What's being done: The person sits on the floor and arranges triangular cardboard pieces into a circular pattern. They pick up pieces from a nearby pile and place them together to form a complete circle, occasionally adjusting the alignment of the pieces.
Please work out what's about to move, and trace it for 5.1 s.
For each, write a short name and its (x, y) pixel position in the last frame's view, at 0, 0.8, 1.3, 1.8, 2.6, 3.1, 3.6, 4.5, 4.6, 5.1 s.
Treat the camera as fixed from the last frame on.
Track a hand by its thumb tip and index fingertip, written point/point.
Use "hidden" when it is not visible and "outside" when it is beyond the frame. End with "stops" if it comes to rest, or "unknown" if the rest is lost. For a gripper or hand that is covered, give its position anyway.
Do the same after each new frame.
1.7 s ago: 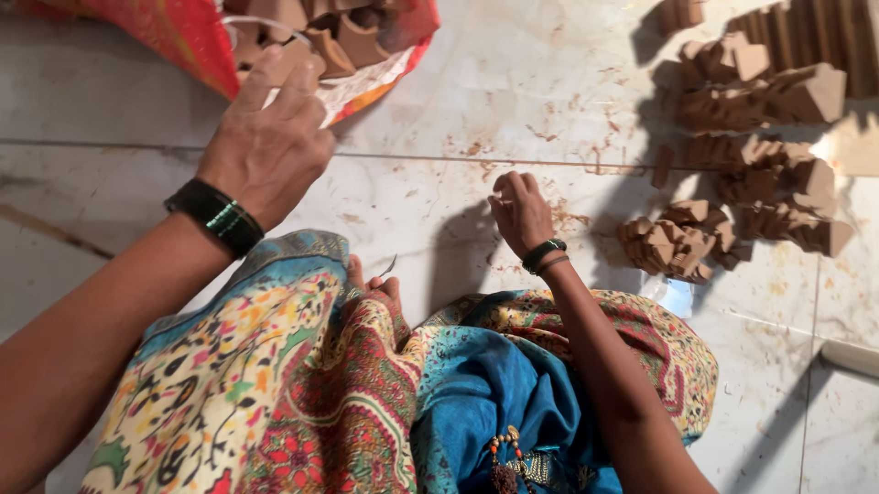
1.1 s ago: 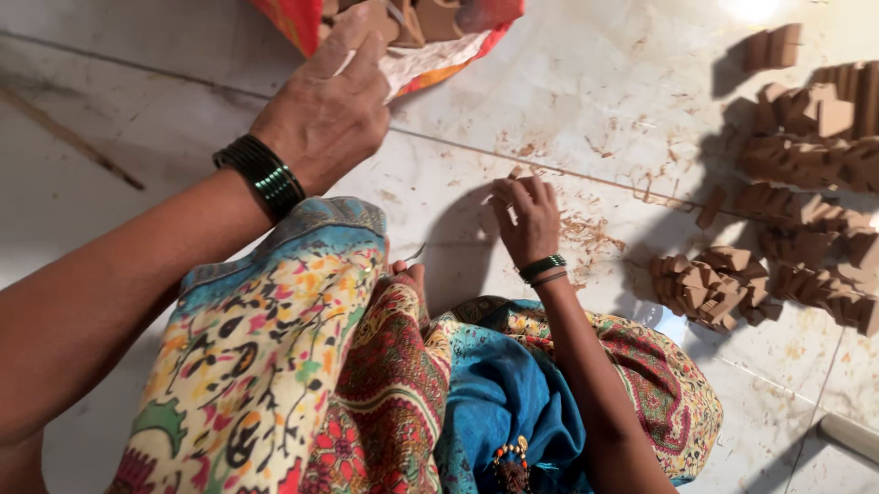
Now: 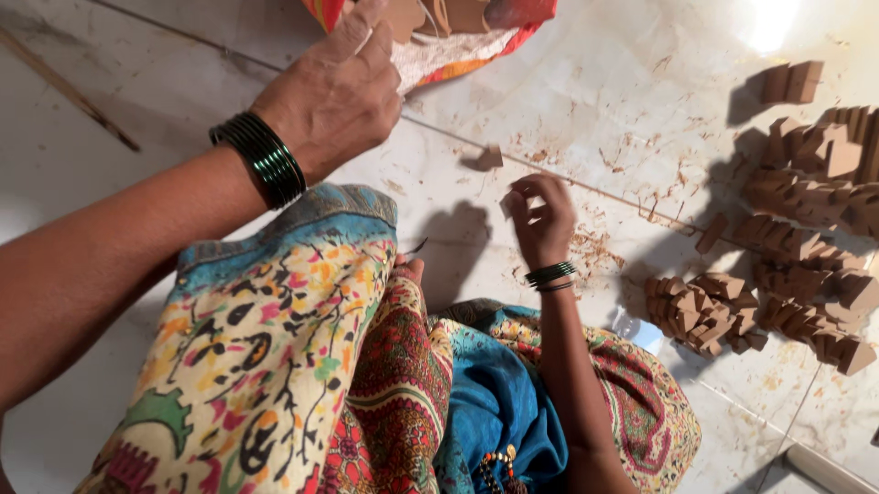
red plastic sack: (433, 34) (430, 32) (431, 36) (419, 7) outside (438, 8) (409, 7) outside outside (376, 11)
small brown cardboard block: (490, 158) (503, 172) (476, 196) (518, 205) hidden hidden hidden hidden hidden hidden
left hand: (372, 102)/(366, 83) (365, 99)/(361, 85) (363, 99)/(359, 85) (367, 94)/(357, 85) (380, 100)/(368, 83) (435, 46)/(453, 17) outside (321, 102)/(292, 54) (328, 106)/(294, 57) unknown
right hand: (513, 193)/(512, 185) (488, 182)/(493, 158) (494, 212)/(524, 169) (530, 176)/(518, 164) (550, 149)/(527, 137) (587, 243)/(573, 231) (574, 238)/(561, 227) (523, 247)/(515, 235) (519, 249)/(511, 238) (516, 251)/(508, 239)

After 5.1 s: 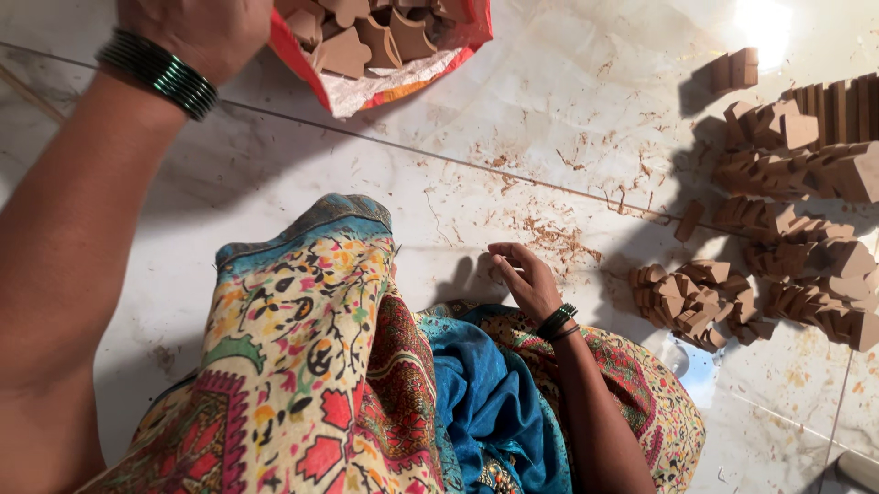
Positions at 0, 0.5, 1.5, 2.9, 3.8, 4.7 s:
red plastic sack: (335, 52) (373, 55) (348, 64) stops
right hand: (497, 258)/(491, 249) (494, 260)/(488, 249) (491, 261)/(488, 250) (494, 260)/(490, 246) (482, 268)/(480, 254) (509, 275)/(509, 260)

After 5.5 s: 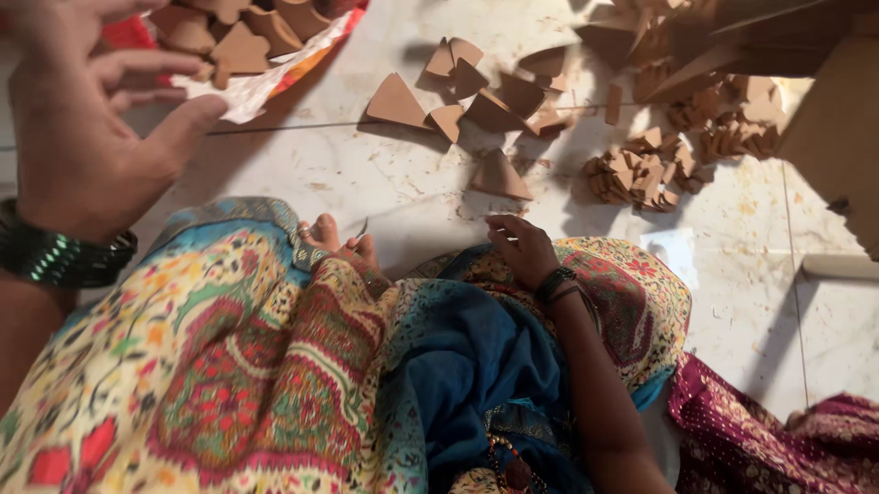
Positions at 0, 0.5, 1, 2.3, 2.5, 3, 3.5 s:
left hand: (218, 99)/outside (252, 216)/(290, 182) (275, 321)/(330, 246) (253, 332)/(318, 255) (270, 280)/(320, 230) (398, 104)/(397, 93) (366, 161)/(368, 125)
right hand: (493, 235)/(490, 221) (490, 228)/(489, 216) (499, 228)/(500, 217) (494, 212)/(495, 200) (493, 225)/(495, 218) (516, 196)/(516, 190) (535, 155)/(581, 141)

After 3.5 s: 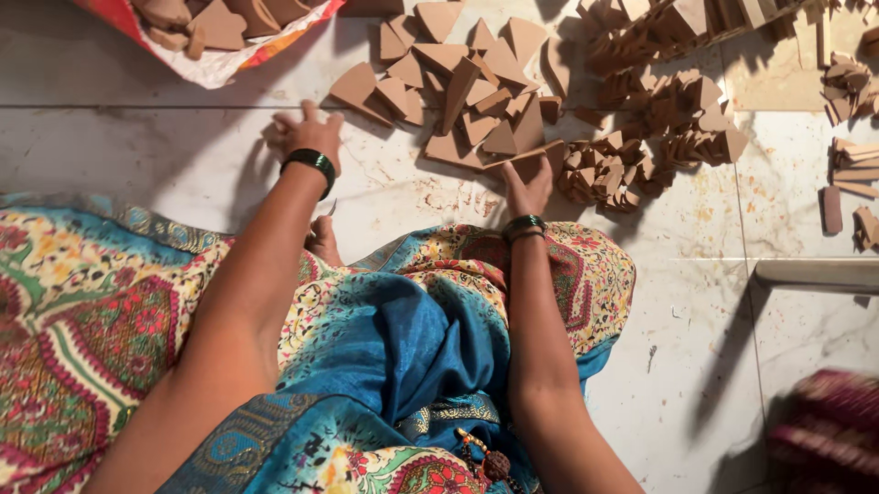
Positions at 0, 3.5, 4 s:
left hand: (335, 149)/(339, 113) outside outside
right hand: (505, 153)/(551, 143) outside outside

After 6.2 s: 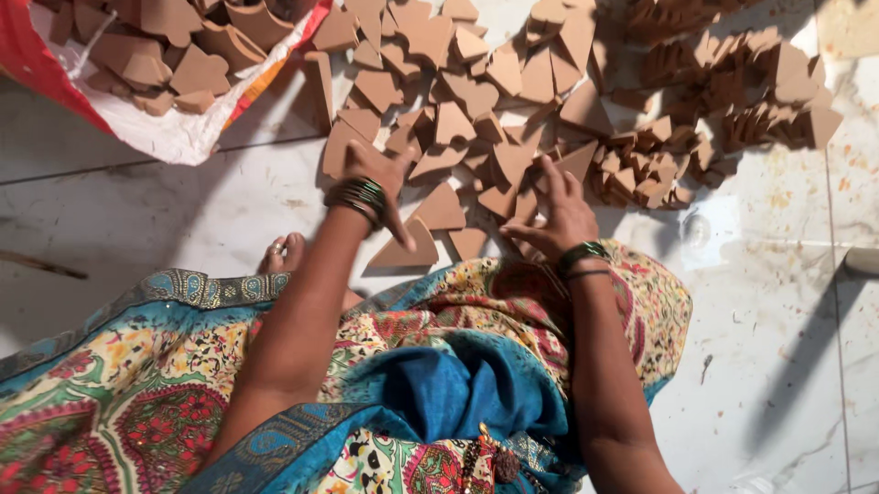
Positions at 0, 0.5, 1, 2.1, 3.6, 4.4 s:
brown cardboard wedge: hidden hidden (443, 139) (521, 120) (473, 144) (426, 164)
brown cardboard wedge: hidden (338, 146) (338, 146) (320, 146) (381, 150) (358, 154)
left hand: (408, 244)/(405, 138) (432, 182)/(435, 118) (429, 127)/(446, 85) (403, 171)/(375, 117) (390, 161)/(364, 103) (385, 173)/(351, 127)
right hand: (506, 232)/(546, 155) (476, 179)/(499, 115) (478, 169)/(487, 120) (523, 143)/(544, 109) (501, 153)/(518, 130) (456, 159)/(470, 138)

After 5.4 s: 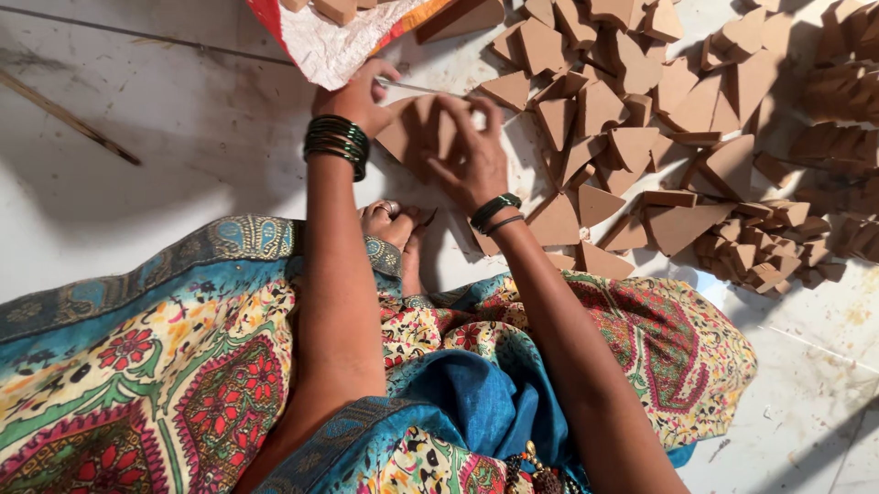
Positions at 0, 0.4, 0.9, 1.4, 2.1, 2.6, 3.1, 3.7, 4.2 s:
brown cardboard wedge: (444, 130) (433, 124) (427, 119) stops
brown cardboard wedge: (398, 133) (393, 127) (378, 123) stops
brown cardboard wedge: (483, 236) (483, 236) (472, 211) (457, 144) stops
brown cardboard wedge: (463, 18) (463, 18) outside (366, 169) (366, 193) (348, 184) (381, 171) stops
brown cardboard wedge: (554, 221) (554, 221) (554, 221) (554, 221) (554, 221) (554, 221) (512, 223) (463, 179) (454, 174)
left hand: (395, 110)/(387, 82) (379, 112)/(381, 77) (491, 20)/outside (372, 154)/(391, 133) (358, 178)/(372, 148) (336, 207)/(340, 134) (377, 208)/(384, 92) (385, 210)/(389, 97) (377, 201)/(397, 94)
right hand: (431, 158)/(450, 98) (433, 150)/(439, 100) (477, 243)/(477, 193) (501, 183)/(486, 141) (456, 214)/(459, 181) (565, 227)/(569, 195) (514, 235)/(518, 194) (476, 214)/(493, 153) (500, 201)/(512, 158)

